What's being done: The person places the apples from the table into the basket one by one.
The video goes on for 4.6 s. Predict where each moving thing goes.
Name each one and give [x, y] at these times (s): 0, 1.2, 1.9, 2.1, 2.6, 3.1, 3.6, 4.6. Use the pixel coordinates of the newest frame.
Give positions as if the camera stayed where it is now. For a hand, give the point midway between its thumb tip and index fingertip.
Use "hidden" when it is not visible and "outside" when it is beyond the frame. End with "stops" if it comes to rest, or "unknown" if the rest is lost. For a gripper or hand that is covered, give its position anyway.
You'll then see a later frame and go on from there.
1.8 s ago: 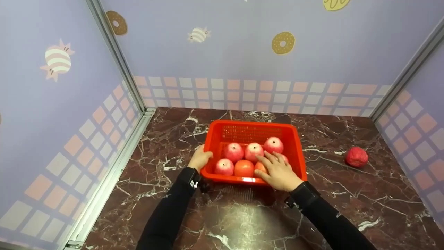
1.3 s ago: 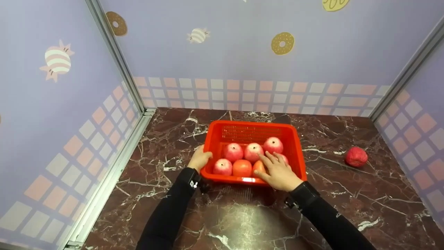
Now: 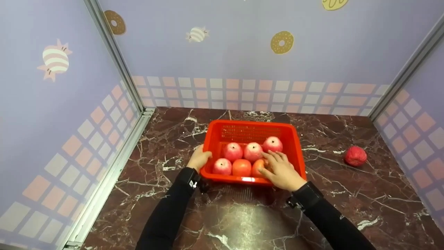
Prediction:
right hand: [257, 158] [272, 150] [282, 144] [287, 142] [298, 137] [313, 135] [331, 133] [347, 142]

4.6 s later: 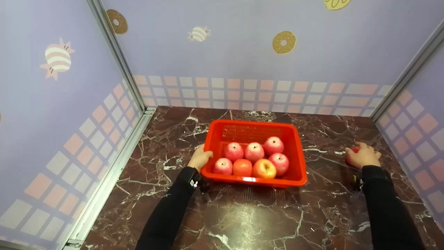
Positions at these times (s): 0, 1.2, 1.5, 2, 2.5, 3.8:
dark red apple: [355, 156] [353, 163] [353, 163] [353, 162] [354, 160] [320, 145]
right hand: [348, 142] [342, 154] [342, 156] [343, 155] [342, 152] [307, 137]

